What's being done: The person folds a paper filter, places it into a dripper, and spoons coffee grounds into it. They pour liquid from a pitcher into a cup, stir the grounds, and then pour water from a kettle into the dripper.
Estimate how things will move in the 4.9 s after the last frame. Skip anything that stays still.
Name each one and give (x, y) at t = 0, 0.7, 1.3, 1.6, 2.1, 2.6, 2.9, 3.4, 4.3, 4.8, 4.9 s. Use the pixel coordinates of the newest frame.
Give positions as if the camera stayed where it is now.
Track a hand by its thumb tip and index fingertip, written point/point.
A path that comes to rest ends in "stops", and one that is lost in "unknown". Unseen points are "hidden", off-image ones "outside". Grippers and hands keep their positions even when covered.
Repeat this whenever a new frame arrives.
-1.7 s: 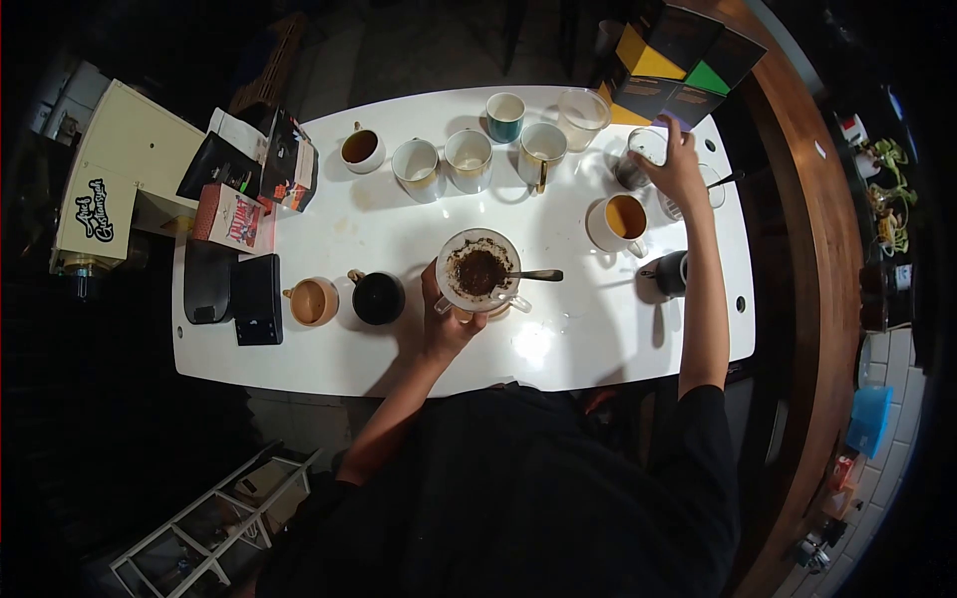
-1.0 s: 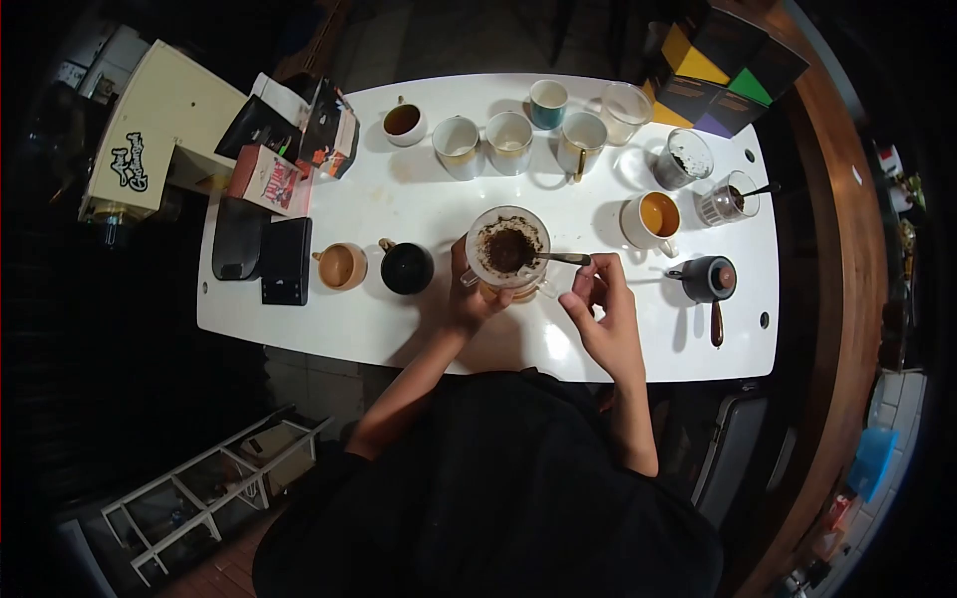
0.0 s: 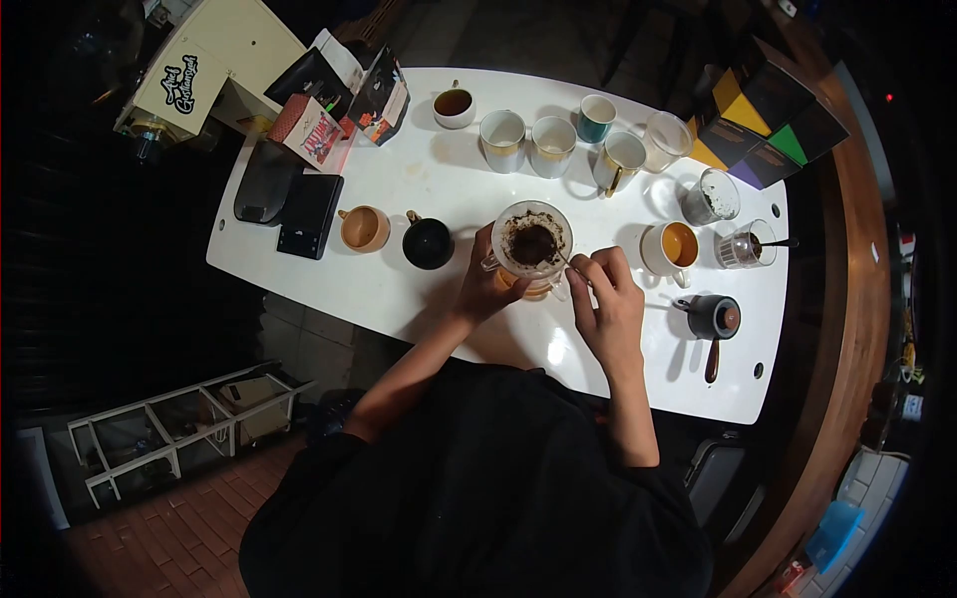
left hand: (537, 282)/(512, 229) (533, 281)/(508, 228) (529, 280)/(515, 230) (530, 283)/(507, 225) (530, 282)/(508, 227) (510, 298)/(480, 233) (478, 317)/(456, 268) (474, 310)/(470, 317) (341, 288)/(404, 251) (313, 307)/(366, 274) (302, 314)/(353, 283)
right hand: (569, 275)/(574, 265) (588, 249)/(585, 261) (602, 253)/(596, 261) (576, 271)/(575, 262) (574, 256)/(577, 257) (587, 255)/(592, 256) (660, 274)/(646, 279) (625, 305)/(629, 286) (396, 384)/(368, 330) (356, 368)/(356, 351) (367, 348)/(367, 320)

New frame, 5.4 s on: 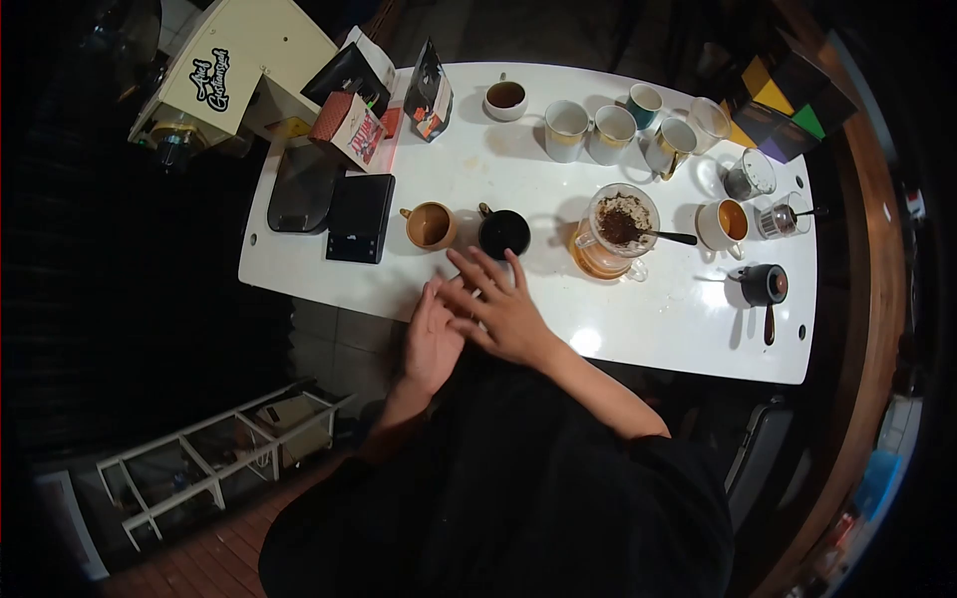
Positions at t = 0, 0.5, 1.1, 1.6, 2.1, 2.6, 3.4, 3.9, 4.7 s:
black cup with gold handle: (504, 233) (504, 233) (501, 242) (448, 318) (475, 467) (468, 592) (503, 597) (527, 583) (521, 590)
left hand: (427, 282)/(471, 267) (430, 264)/(389, 216) (427, 241)/(390, 195) (411, 308)/(443, 257) (477, 443)/(486, 431) (480, 586)/(479, 582) outside (523, 588)/(516, 585) (514, 590)/(511, 584)
right hand: (457, 324)/(441, 282) (483, 253)/(516, 201) (478, 264)/(516, 225) (417, 333)/(472, 299) (440, 490)/(503, 483) outside outside outside outside

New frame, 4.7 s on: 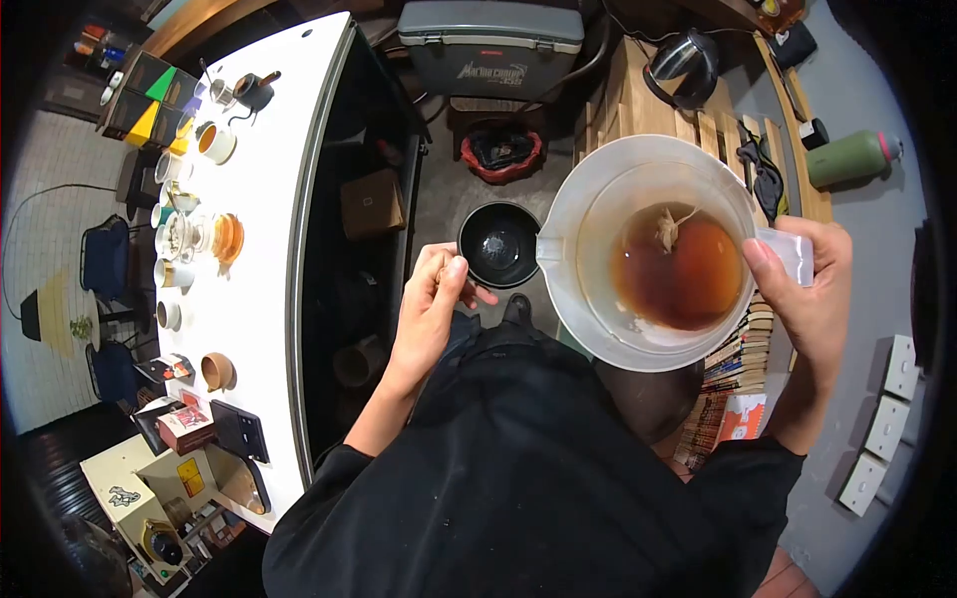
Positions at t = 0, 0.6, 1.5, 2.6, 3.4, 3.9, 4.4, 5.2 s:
black cup with gold handle: (499, 245) (512, 245) (525, 246) (529, 247) (529, 251) (534, 250) (538, 251) (546, 252)
translucent plastic pitcher: (650, 253) (640, 245) (649, 247) (654, 246) (655, 248) (662, 252) (667, 253) (677, 260)
left hand: (458, 258)/(474, 264) (479, 258)/(485, 284) (493, 255)/(496, 283) (495, 254)/(495, 286) (489, 256)/(505, 258) (494, 255)/(510, 254) (496, 255)/(514, 255) (504, 256)/(521, 267)
right hand: (740, 244)/(763, 276) (716, 239)/(760, 222) (721, 245)/(758, 224) (711, 244)/(751, 225) (711, 248)/(749, 222) (718, 251)/(754, 229) (724, 252)/(761, 227) (736, 261)/(764, 240)

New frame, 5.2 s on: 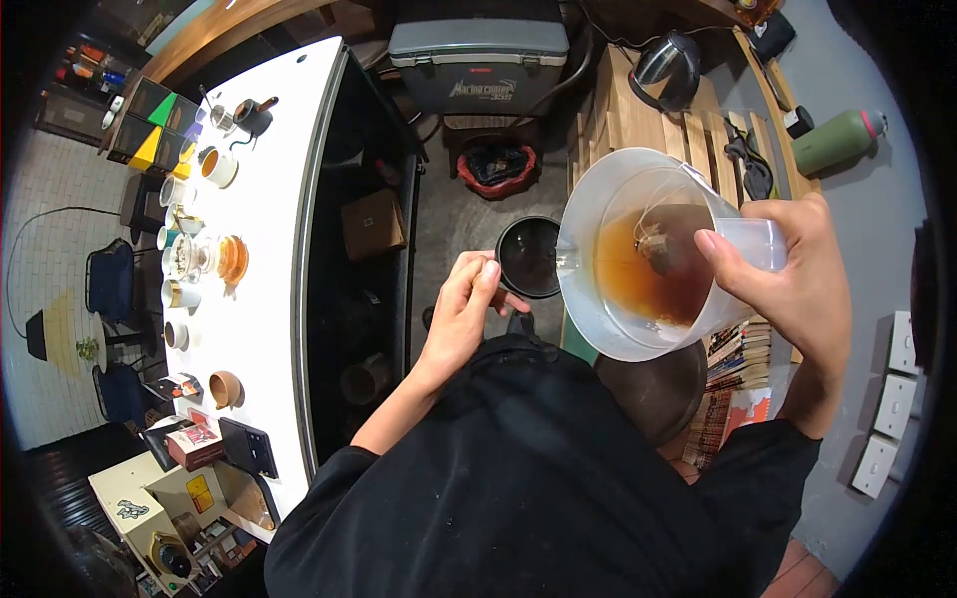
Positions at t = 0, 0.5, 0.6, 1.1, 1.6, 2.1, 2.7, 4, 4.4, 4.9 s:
black cup with gold handle: (532, 257) (536, 261) (535, 262) (530, 264) (509, 266) (486, 273) (499, 262) (460, 229) (330, 259) (233, 316)
translucent plastic pitcher: (655, 254) (659, 259) (658, 260) (646, 261) (640, 258) (690, 202) (706, 222) (707, 252) (707, 252) hidden
left hand: (493, 263)/(511, 274) (494, 266)/(514, 278) (493, 266)/(513, 278) (489, 270)/(509, 278) (465, 275)/(489, 276) (441, 287)/(465, 284) (459, 272)/(488, 270) (408, 236)/(440, 243) (294, 281)/(318, 272) (215, 339)/(228, 331)
right hand: (707, 247)/(737, 225) (703, 257)/(745, 232) (703, 258)/(745, 228) (710, 250)/(740, 250) (729, 239)/(752, 266) (774, 214)/(761, 232) (753, 240)/(740, 236) (560, 257)/(604, 170) (336, 306)/(294, 219) (230, 345)/(194, 309)

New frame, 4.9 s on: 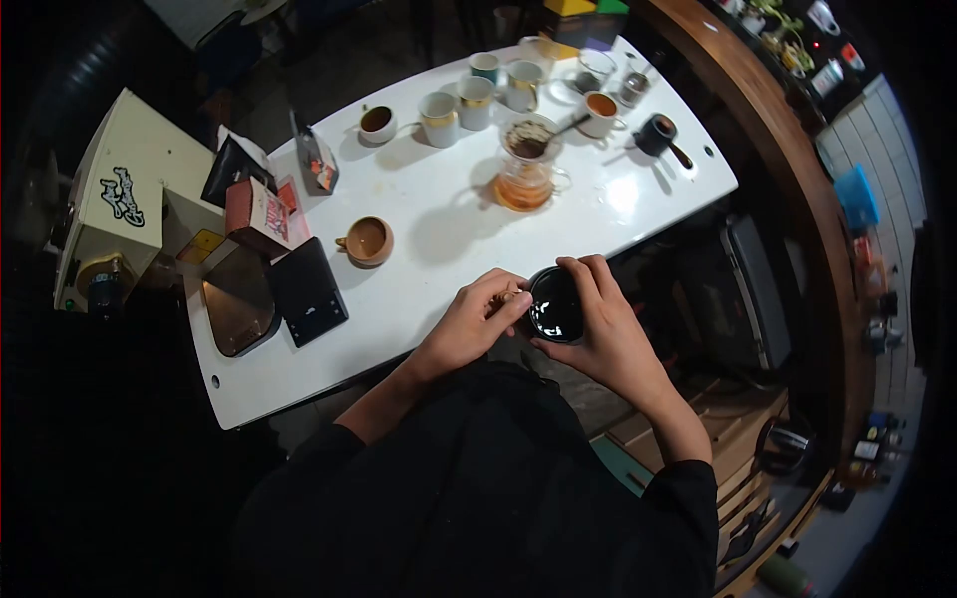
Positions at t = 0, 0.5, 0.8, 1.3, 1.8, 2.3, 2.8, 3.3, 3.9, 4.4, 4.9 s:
black cup with gold handle: (558, 305) (447, 151) (390, 64) (388, 62) (401, 86) (406, 93) (395, 91) stops
left hand: (525, 297)/(528, 297) (354, 228)/(362, 222) (332, 251)/(335, 246) (353, 271)/(345, 264) (345, 293)/(338, 285) (341, 299)/(335, 290) (332, 305)/(330, 298) (310, 315)/(320, 311) (304, 325)/(315, 321) (300, 311)/(305, 304) (299, 280)/(317, 276)
right hand: (548, 341)/(565, 264) (453, 196)/(437, 109) (406, 100)/(390, 42) (402, 78)/(391, 50) (414, 101)/(405, 73) (419, 109)/(410, 80) (381, 99)/(360, 74) (398, 134)/(358, 122) (387, 134)/(352, 120) (366, 106)/(335, 87) (475, 168)/(439, 102)

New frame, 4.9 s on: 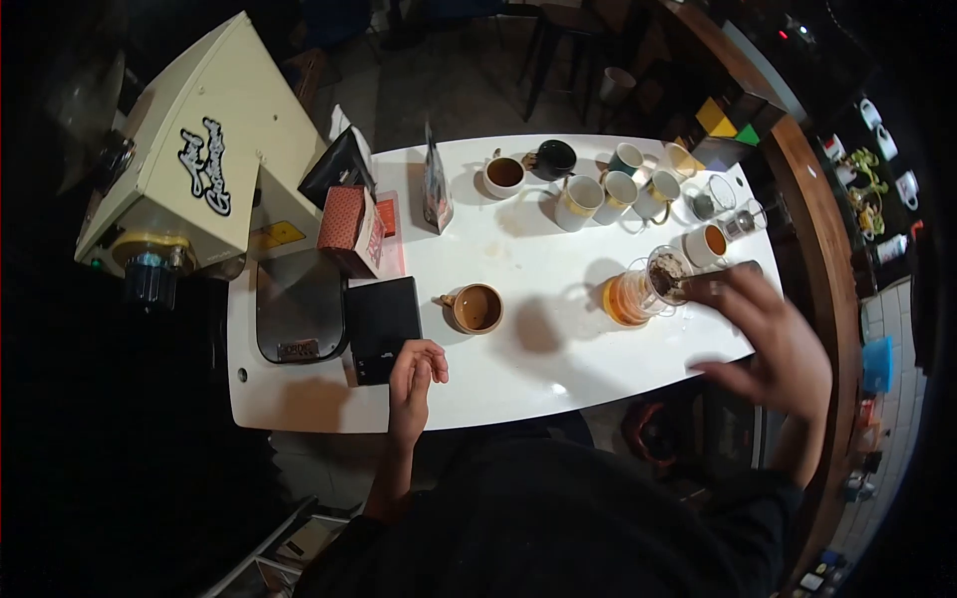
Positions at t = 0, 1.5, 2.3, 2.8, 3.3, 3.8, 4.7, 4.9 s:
left hand: (425, 357)/(441, 354) (788, 536)/(780, 541) (784, 531)/(775, 537) (769, 543)/(761, 549) (744, 577)/(742, 574) (742, 582)/(741, 576) stops
right hand: (697, 374)/(696, 298) (738, 579)/(743, 574) (764, 577)/(772, 574) (764, 577)/(771, 576) (761, 585)/(769, 584) (756, 591)/(763, 589) outside outside

